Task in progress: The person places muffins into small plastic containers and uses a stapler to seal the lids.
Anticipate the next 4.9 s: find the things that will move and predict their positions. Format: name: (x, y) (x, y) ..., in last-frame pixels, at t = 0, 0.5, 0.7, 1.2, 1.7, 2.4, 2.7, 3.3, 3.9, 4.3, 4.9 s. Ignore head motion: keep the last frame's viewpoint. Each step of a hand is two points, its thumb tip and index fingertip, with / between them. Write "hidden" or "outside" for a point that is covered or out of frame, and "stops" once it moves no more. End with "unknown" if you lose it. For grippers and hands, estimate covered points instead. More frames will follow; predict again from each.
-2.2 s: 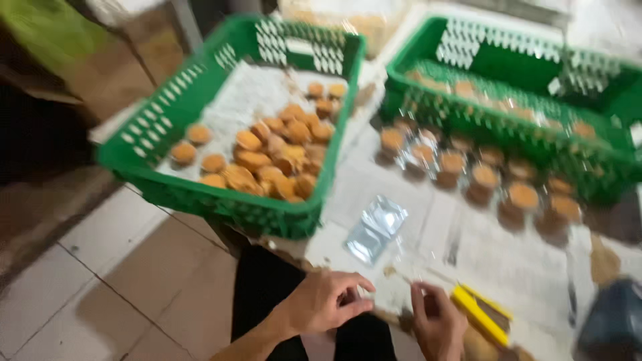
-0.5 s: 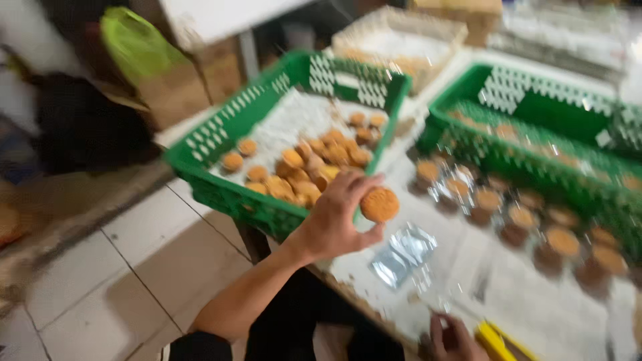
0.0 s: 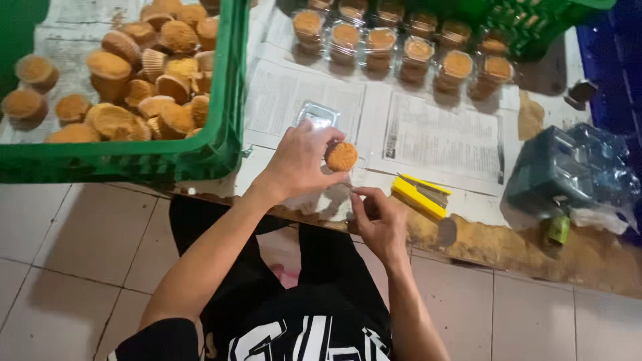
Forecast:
muffin in paper cup: (341, 156) (345, 155) (345, 155) (350, 162) (345, 182) (323, 218) (313, 233) (315, 243) (303, 220) (307, 225) (331, 253)
clear plastic clamshell container: (336, 183) (343, 173) (343, 173) (348, 173) (344, 185) (326, 219) (319, 235) (322, 243) (307, 222) (311, 226) (331, 252)
yellow stapler: (421, 196) (421, 196) (421, 196) (421, 196) (421, 196) (421, 196) (411, 186) (426, 206) (423, 212) (416, 219) (412, 241)
left hand: (346, 178)/(342, 139) (322, 203)/(324, 180) (323, 214)/(319, 205) (334, 162)/(331, 162) (348, 186)/(328, 147) (334, 219)/(323, 189) (320, 228)/(309, 204) (325, 253)/(304, 229) (304, 215)/(293, 196) (318, 227)/(300, 208) (350, 269)/(328, 249)
right hand: (353, 196)/(353, 195) (383, 169)/(382, 157) (331, 164)/(344, 132) (366, 129)/(350, 127) (348, 189)/(360, 147) (350, 208)/(352, 198) (404, 192)/(419, 164) (455, 202)/(426, 175) (447, 193)/(425, 180) (441, 212)/(413, 202) (443, 249)/(408, 226)

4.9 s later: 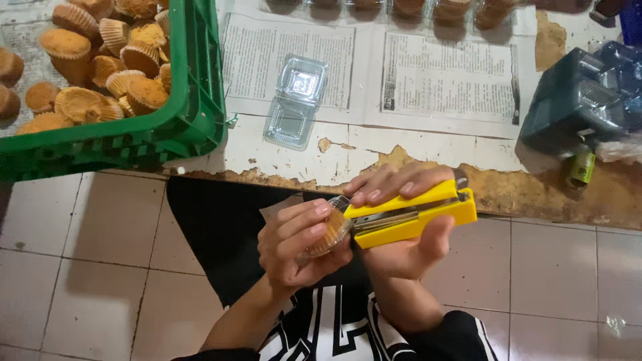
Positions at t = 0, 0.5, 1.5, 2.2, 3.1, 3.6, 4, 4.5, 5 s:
muffin in paper cup: (326, 231) (330, 227) (315, 199) (329, 199) (330, 225) (337, 214) (339, 215) (335, 217) (341, 218)
clear plastic clamshell container: (327, 229) (331, 225) (319, 199) (329, 199) (332, 225) (339, 213) (340, 214) (337, 216) (344, 217)
yellow stapler: (411, 213) (408, 203) (396, 128) (402, 141) stops
left hand: (349, 244)/(321, 228) (360, 233)/(338, 216) (320, 194)/(320, 175) (325, 199)/(319, 192) (318, 215)/(309, 217) (318, 204)/(314, 206) (320, 204)/(313, 209) (315, 213)/(309, 212) (320, 212)/(315, 213)
right hand: (446, 221)/(405, 196) (433, 207)/(401, 187) (382, 127)/(396, 126) (327, 216)/(329, 166) (330, 236)/(325, 203) (339, 214)/(338, 185) (341, 212)/(338, 188) (334, 219)/(331, 193) (340, 224)/(338, 197)

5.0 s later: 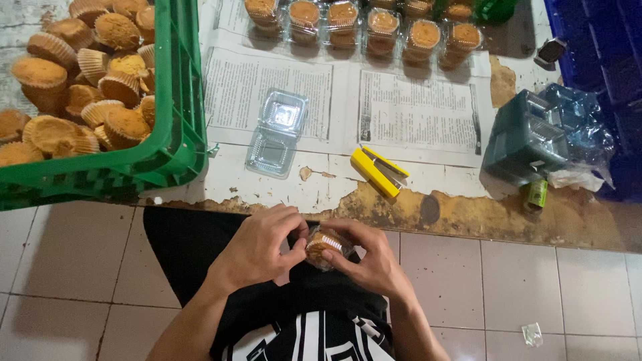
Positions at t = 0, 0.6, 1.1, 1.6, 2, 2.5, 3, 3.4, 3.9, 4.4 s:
muffin in paper cup: (324, 248) (325, 245) (324, 248) (329, 246) (330, 245) (336, 228) (350, 156) (272, 49) (263, 50) (260, 54)
clear plastic clamshell container: (327, 247) (328, 245) (327, 248) (331, 246) (333, 245) (339, 226) (350, 156) (272, 51) (264, 53) (260, 57)
left hand: (303, 241)/(298, 242) (302, 242)/(300, 239) (302, 244)/(299, 240) (312, 240)/(308, 235) (318, 229)/(310, 234) (331, 207)/(321, 215) (343, 163)/(331, 129) (262, 47)/(254, 39) (249, 36)/(232, 28) (288, 185)/(273, 163)
right hand: (323, 253)/(321, 227) (326, 252)/(323, 226) (324, 256)/(324, 227) (331, 253)/(330, 226) (337, 245)/(335, 222) (343, 238)/(354, 202) (367, 174)/(376, 155) (335, 188)/(333, 166) (348, 203)/(345, 185) (326, 226)/(324, 203)

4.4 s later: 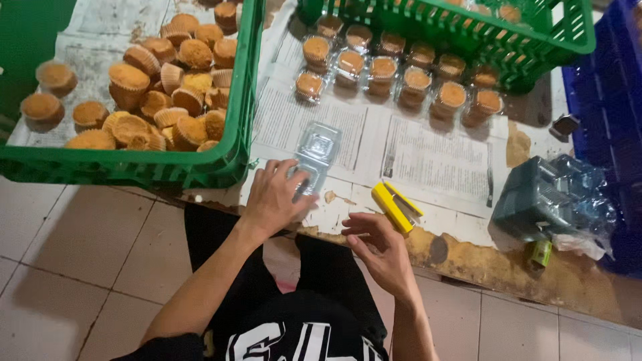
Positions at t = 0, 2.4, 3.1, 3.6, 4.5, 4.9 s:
muffin in paper cup: (128, 78) (241, 117) (322, 157) (370, 155) (361, 156) (361, 156)
stack of open clear plastic containers: (313, 158) (314, 184) stops
left hand: (316, 198)/(306, 176) (275, 136)/(260, 90) (330, 176)/(330, 136) (373, 169)/(380, 138) (314, 149)/(318, 144) (310, 148)/(311, 144)
right hand: (349, 238)/(350, 218) (319, 231)/(319, 215) (331, 255)/(330, 237) (353, 251)/(351, 230) (317, 215)/(322, 194) (317, 215)/(320, 196)

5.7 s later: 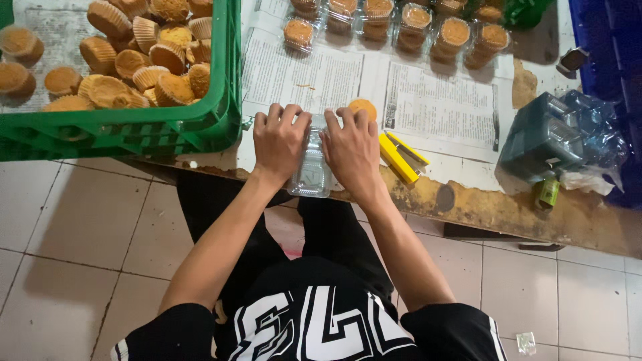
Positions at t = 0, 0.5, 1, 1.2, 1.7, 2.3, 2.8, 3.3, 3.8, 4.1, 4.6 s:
muffin in paper cup: (362, 110) (362, 110) (362, 110) (362, 110) (362, 110) (365, 110) (336, 170) (339, 175) (345, 191) (338, 191) (328, 196)
clear plastic clamshell container: hidden (318, 166) (350, 146) (357, 138) (324, 199) (316, 194) (332, 202) (337, 204) (347, 195) (338, 190) (329, 198)
stack of open clear plastic containers: (312, 157) (313, 159) (308, 149) (308, 142) stops
left hand: (306, 118)/(306, 120) (313, 117)/(304, 119) (322, 150)/(301, 126) (328, 161)/(301, 118) (324, 163)/(317, 157) (315, 164)/(305, 170) (318, 176)/(311, 178) (323, 186)/(312, 182) (329, 194)/(315, 191) (341, 214)/(329, 162) (332, 198)/(322, 171)
right hand: (323, 136)/(328, 115) (324, 119)/(319, 117) (343, 109)/(349, 107) (363, 108)/(370, 108) (366, 111)/(359, 130) (358, 126)/(374, 86) (335, 192)/(334, 147) (344, 203)/(361, 149) (347, 223)/(387, 144) (338, 212)/(376, 153) (351, 211)/(381, 154)

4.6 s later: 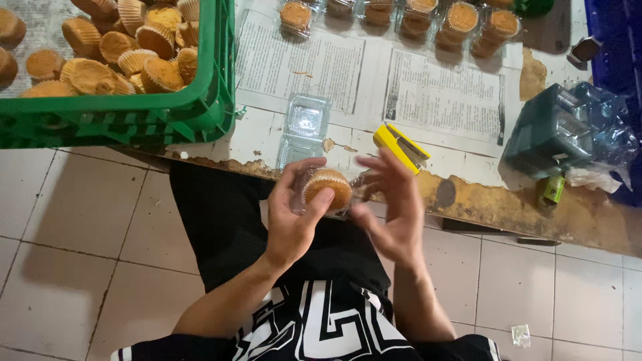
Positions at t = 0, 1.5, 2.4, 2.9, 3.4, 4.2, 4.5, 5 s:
yellow stapler: (401, 147) (422, 169) (472, 225) (437, 156) (418, 162) (423, 193) (416, 191) (408, 182)
muffin in paper cup: (327, 191) (334, 218) (343, 229) (336, 206) (336, 200) (347, 212) stops
clear plastic clamshell container: (328, 193) (337, 217) (346, 230) (339, 208) (337, 200) (349, 211) stops
left hand: (332, 192)/(321, 163) (340, 226)/(334, 187) (357, 245)/(351, 203) (344, 209)/(339, 182) (351, 205)/(337, 177) (360, 210)/(353, 191) (359, 210)/(352, 186) (363, 204)/(356, 179)
right hand: (351, 207)/(385, 147) (452, 171)/(408, 155) (464, 237)/(464, 201) (447, 138)/(444, 129) (457, 143)/(421, 127) (480, 199)/(444, 173) (465, 192)/(434, 170) (449, 172)/(424, 158)

